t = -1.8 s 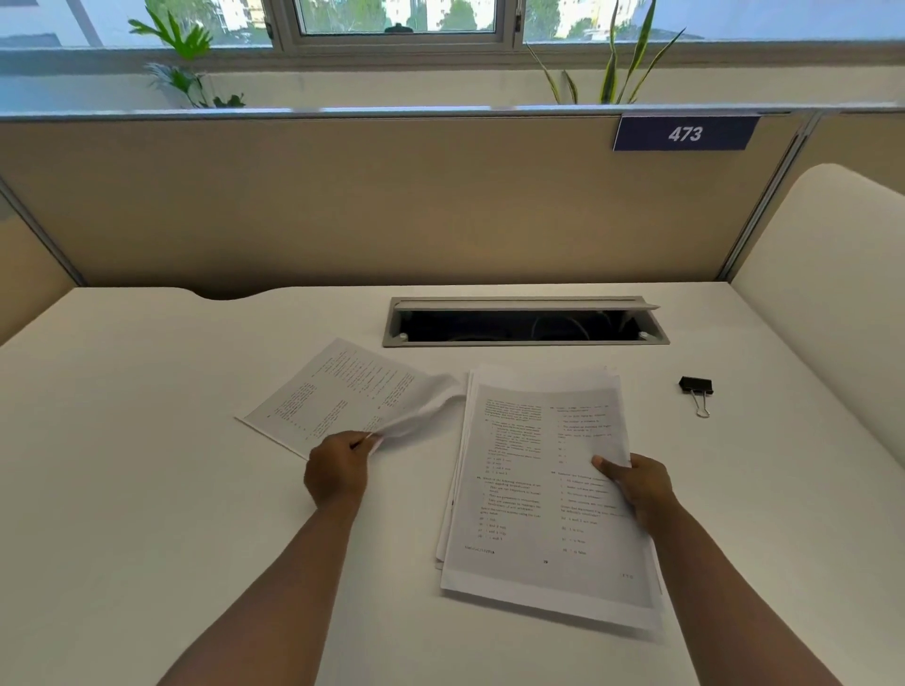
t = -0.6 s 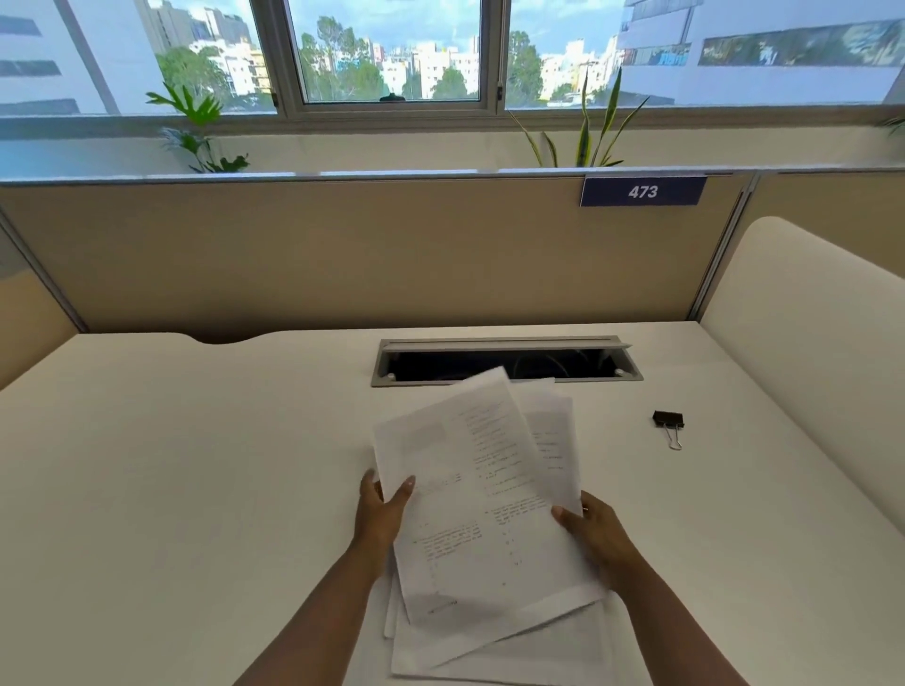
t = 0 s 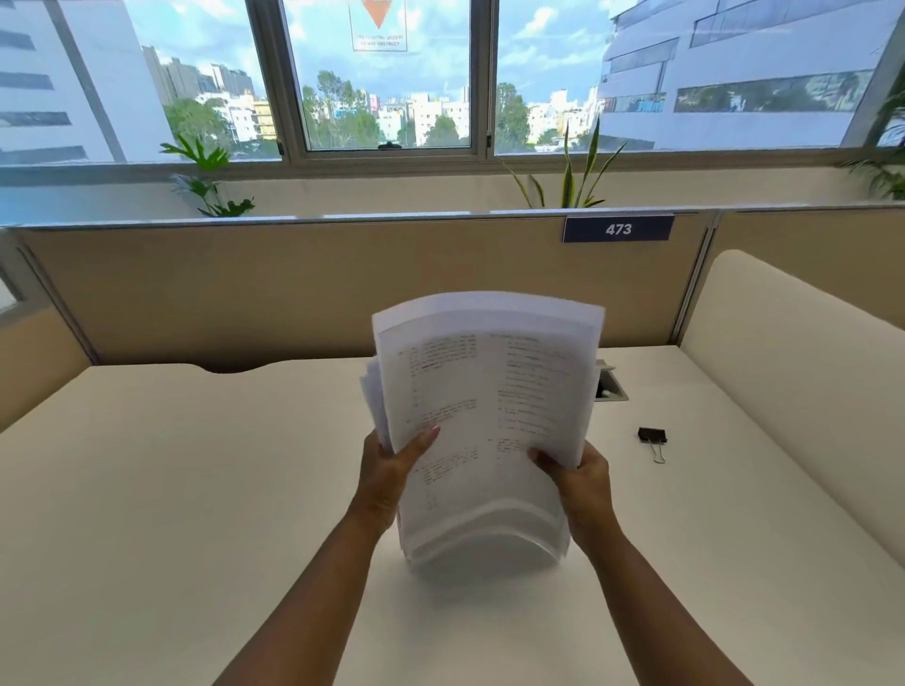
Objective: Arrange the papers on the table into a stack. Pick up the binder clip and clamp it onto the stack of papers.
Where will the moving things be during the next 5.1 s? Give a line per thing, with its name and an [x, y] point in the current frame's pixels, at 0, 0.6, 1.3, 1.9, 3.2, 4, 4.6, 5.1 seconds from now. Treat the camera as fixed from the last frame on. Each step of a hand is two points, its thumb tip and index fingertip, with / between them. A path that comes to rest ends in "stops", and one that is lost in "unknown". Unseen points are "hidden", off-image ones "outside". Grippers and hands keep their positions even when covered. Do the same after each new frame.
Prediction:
stack of printed papers: [485, 424] [484, 456] [484, 463] [484, 461] [493, 424] [494, 502] [495, 529] [495, 529]
left hand: [438, 435]/[436, 415] [430, 411]/[425, 400] [400, 348]/[399, 388] [431, 378]/[429, 369] [435, 451]/[427, 433] [439, 498]/[433, 499] [484, 492]/[450, 446] [519, 524]/[486, 468]
right hand: [528, 451]/[539, 439] [521, 431]/[565, 383] [541, 388]/[553, 364] [533, 420]/[590, 343] [525, 463]/[528, 477] [529, 504]/[542, 490] [577, 477]/[599, 474] [672, 471]/[664, 465]

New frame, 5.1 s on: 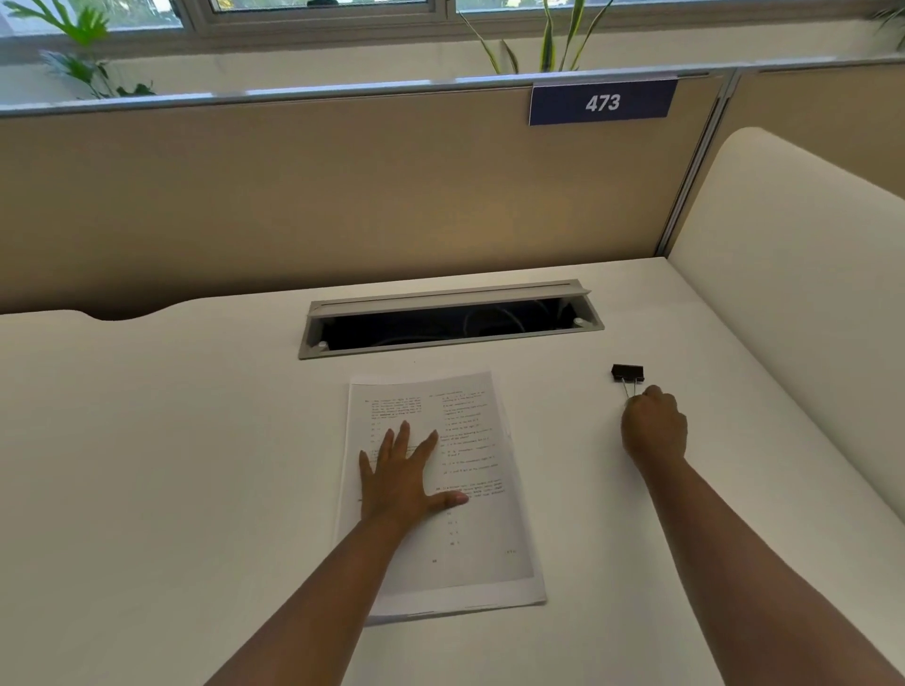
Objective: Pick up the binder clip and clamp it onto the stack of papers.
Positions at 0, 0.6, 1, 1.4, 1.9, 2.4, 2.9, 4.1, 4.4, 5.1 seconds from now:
stack of printed papers: [441, 495] [441, 495] [441, 495] [441, 495] [441, 495] [441, 495] [441, 495] [434, 493] [434, 496] [438, 428]
black binder clip: [628, 375] [593, 411] [506, 419] [471, 421] [461, 448] [453, 457] [440, 467] [587, 494] stops
left hand: [467, 494]/[430, 426] [468, 491]/[429, 420] [509, 433]/[514, 432] [462, 443]/[480, 440] [435, 449]/[461, 459] [432, 451]/[450, 465] [447, 451]/[448, 437] [340, 464]/[326, 450] [365, 458]/[343, 460] [365, 412]/[372, 396]
right hand: [649, 419]/[640, 411] [606, 478]/[602, 464] [533, 424]/[532, 428] [468, 450]/[471, 450] [515, 419]/[506, 426] [513, 430]/[499, 426] [470, 440]/[478, 433] [508, 454]/[541, 449] [464, 493]/[526, 466] [488, 435]/[513, 436]

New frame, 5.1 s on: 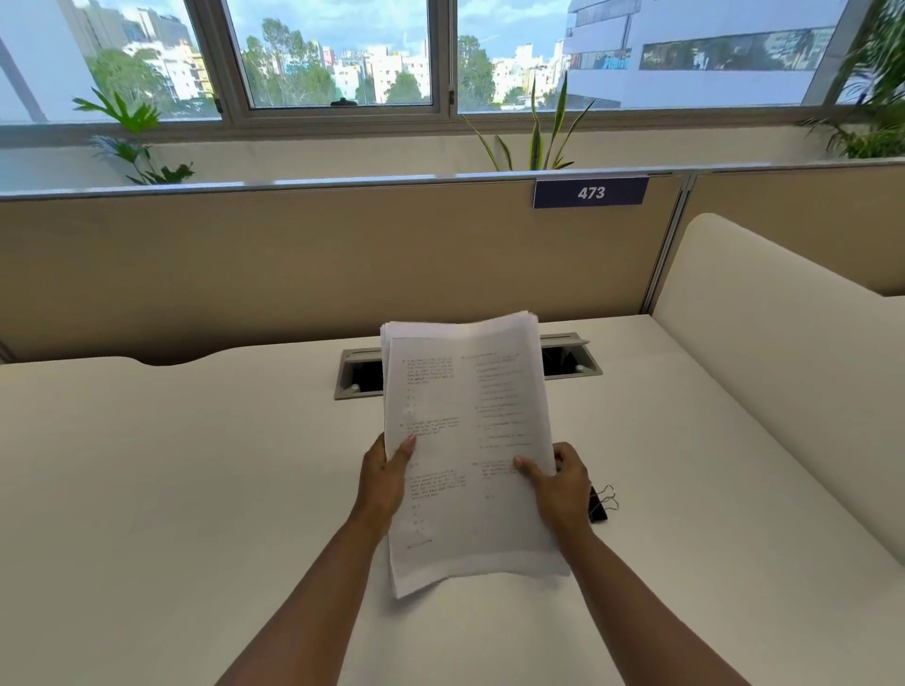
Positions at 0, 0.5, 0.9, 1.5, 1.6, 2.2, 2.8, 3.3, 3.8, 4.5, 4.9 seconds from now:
stack of printed papers: [470, 453] [467, 449] [471, 457] [424, 502] [427, 511] [419, 526] [421, 527] [420, 530] [420, 530] [429, 541] [438, 547]
black binder clip: [600, 505] [600, 505] [600, 505] [600, 505] [600, 505] [600, 505] [592, 504] [589, 512] [592, 512] [543, 433] [520, 432]
left hand: [414, 434]/[417, 422] [417, 427]/[406, 414] [414, 402]/[406, 384] [418, 386]/[412, 386] [428, 398]/[424, 390] [462, 409]/[464, 416] [464, 418]/[461, 427] [464, 418]/[460, 431] [468, 417]/[464, 429] [475, 430]/[471, 442] [489, 438]/[482, 452]
right hand: [516, 455]/[537, 456] [508, 463]/[529, 443] [515, 445]/[524, 440] [536, 372]/[561, 332] [506, 407]/[508, 389] [502, 488]/[498, 510] [602, 485]/[609, 495] [604, 495]/[600, 513] [594, 503]/[604, 491] [563, 431]/[562, 422] [538, 424]/[536, 416]

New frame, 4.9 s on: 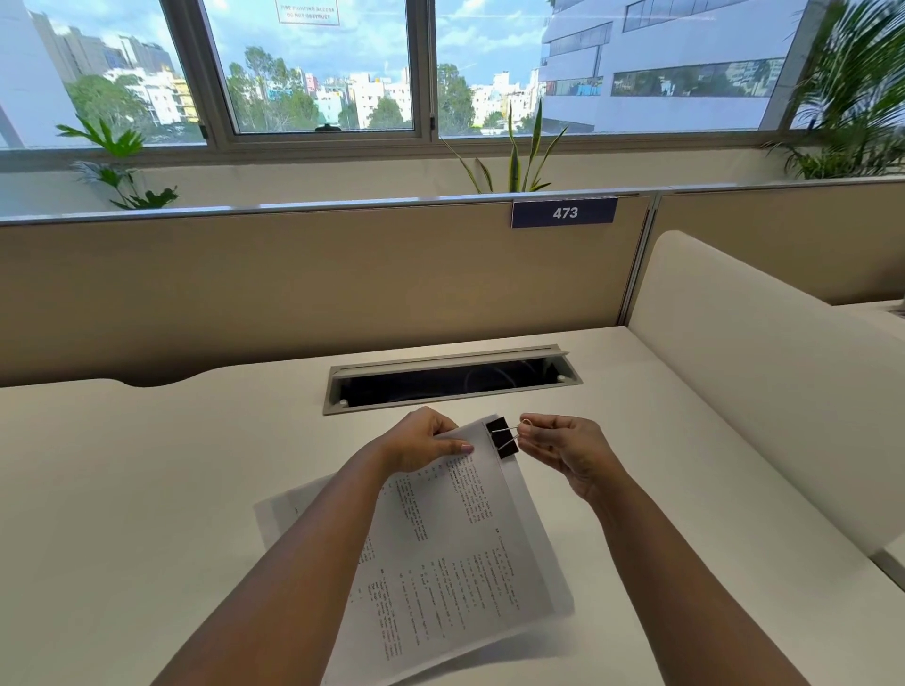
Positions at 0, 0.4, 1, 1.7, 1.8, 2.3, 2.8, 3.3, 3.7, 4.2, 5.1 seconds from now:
stack of printed papers: [427, 552] [429, 550] [431, 539] [453, 471] [449, 458] [459, 431] [470, 406] [426, 400] [353, 383] [281, 396] [274, 426]
black binder clip: [502, 437] [504, 437] [500, 425] [398, 329] [385, 321] [383, 294] [402, 275] [349, 281] [281, 281] [219, 313] [231, 354]
left hand: [474, 445]/[468, 458] [479, 442]/[471, 455] [477, 432]/[472, 445] [393, 358]/[400, 370] [383, 350]/[391, 361] [390, 394]/[399, 394] [400, 461]/[406, 447] [364, 456]/[365, 439] [289, 444]/[291, 432] [220, 448]/[219, 444] [211, 468]/[207, 466]
right hand: [520, 429]/[518, 421] [519, 428]/[514, 421] [523, 413]/[520, 404] [489, 511]/[491, 482] [485, 510]/[487, 496] [518, 478]/[512, 476] [530, 451]/[528, 443] [498, 470]/[495, 466] [414, 441]/[413, 441] [331, 429]/[339, 427] [313, 447]/[331, 437]

